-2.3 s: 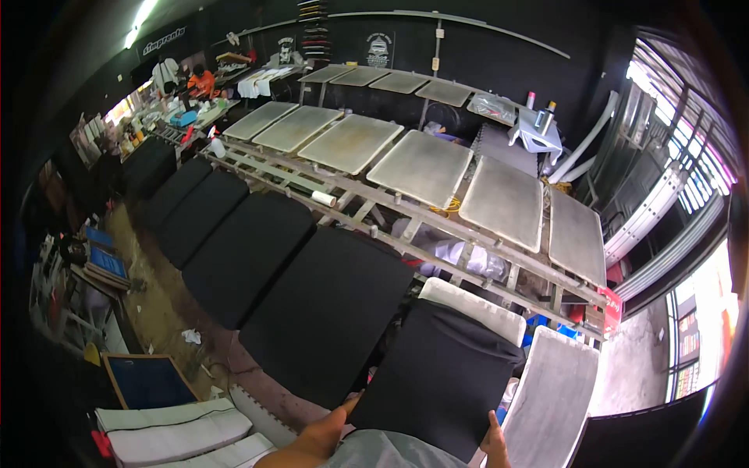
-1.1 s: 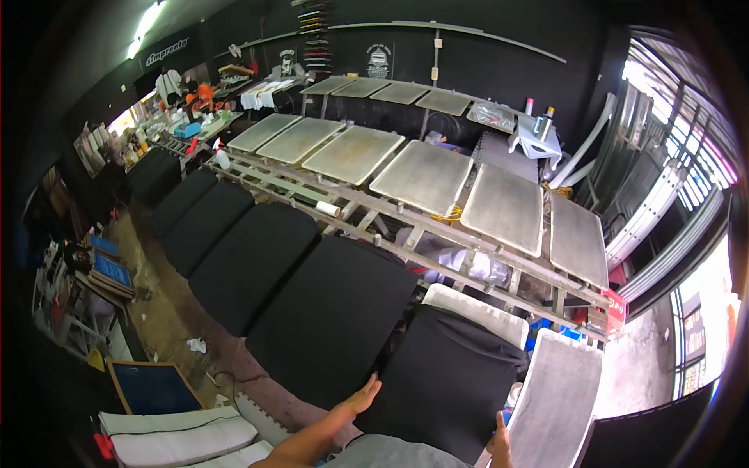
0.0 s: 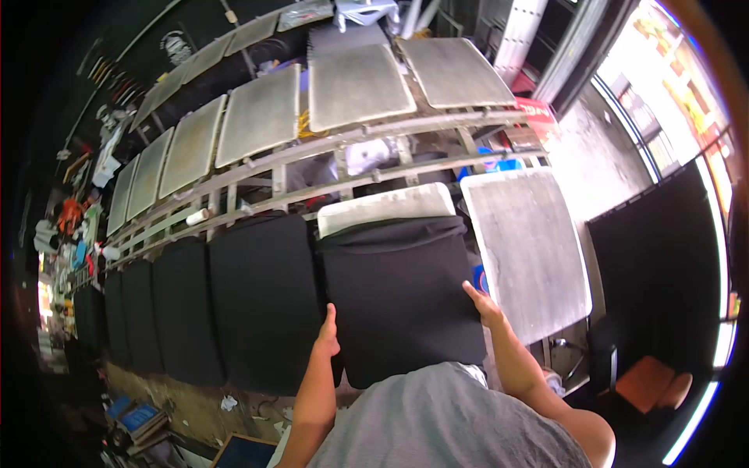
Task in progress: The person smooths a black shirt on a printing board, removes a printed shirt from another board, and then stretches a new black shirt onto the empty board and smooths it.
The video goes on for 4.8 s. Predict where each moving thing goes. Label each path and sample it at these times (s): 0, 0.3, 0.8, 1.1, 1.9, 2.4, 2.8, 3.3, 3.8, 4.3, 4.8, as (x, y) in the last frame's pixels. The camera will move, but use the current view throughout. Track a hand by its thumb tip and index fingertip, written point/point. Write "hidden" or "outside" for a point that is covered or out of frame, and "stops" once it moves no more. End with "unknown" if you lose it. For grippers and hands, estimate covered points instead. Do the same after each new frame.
black shirt: (400, 300) (401, 295) (394, 274) (393, 263) (392, 257) (390, 255) (392, 264) (391, 255) (391, 253) (393, 257) (396, 263)
left hand: (330, 301)/(350, 307) (334, 278)/(319, 263) (322, 220)/(317, 219) (325, 210)/(319, 199) (322, 200)/(319, 191) (347, 249)/(340, 224) (318, 197)/(322, 209) (376, 242)/(372, 216) (368, 240)/(366, 214) (378, 281)/(376, 254) (359, 279)/(350, 253)
right hand: (466, 281)/(461, 288) (453, 265)/(473, 246) (445, 190)/(447, 187) (447, 181)/(446, 174) (442, 174)/(441, 164) (434, 236)/(432, 208) (433, 176)/(439, 184) (387, 243)/(389, 215) (393, 235)/(394, 209) (410, 271)/(412, 243) (434, 259)/(443, 231)

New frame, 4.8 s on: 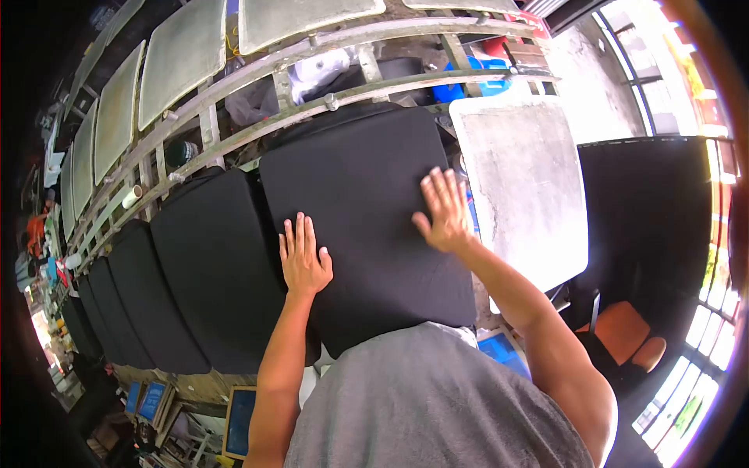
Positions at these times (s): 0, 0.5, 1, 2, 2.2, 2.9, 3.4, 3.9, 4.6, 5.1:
black shirt: (367, 222) (367, 225) (365, 228) (382, 244) (393, 261) (392, 287) (391, 271) (382, 241) (388, 246) (390, 281)
left hand: (322, 246)/(306, 215) (323, 246)/(306, 216) (321, 246)/(306, 216) (449, 250)/(458, 216) (452, 291)/(464, 262) (456, 330)/(455, 309) (464, 304)/(471, 278) (450, 207)/(451, 174) (462, 218)/(457, 186) (434, 335)/(428, 312)
right hand: (416, 214)/(427, 177) (397, 222)/(405, 182) (402, 169)/(416, 135) (483, 377)/(484, 372) (495, 370)/(493, 366) (508, 350)/(508, 345) (517, 359)/(514, 365) (503, 355)/(495, 365) (504, 368)/(492, 371) (509, 369)/(504, 373)

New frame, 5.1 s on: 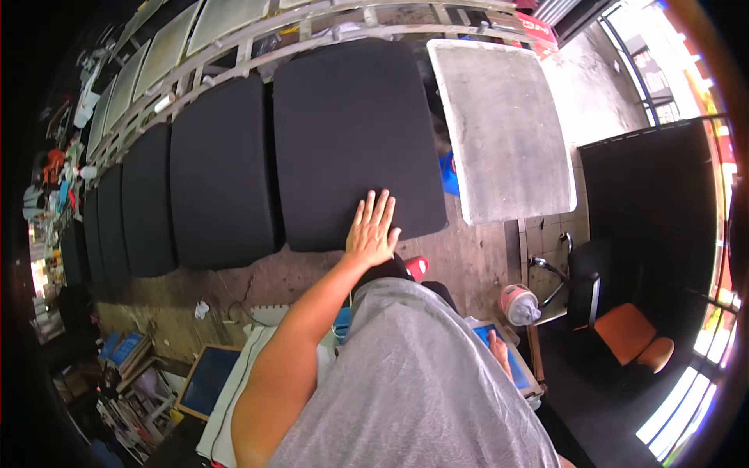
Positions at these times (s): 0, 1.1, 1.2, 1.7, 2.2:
left hand: (397, 227)/(391, 194) (376, 281)/(369, 250) (374, 234)/(361, 202) (319, 211)/(318, 194) (359, 224)/(370, 193)
right hand: (492, 327)/(486, 337) (495, 332)/(490, 340) (495, 328)/(495, 339) (468, 300)/(467, 298) (415, 290)/(416, 291)

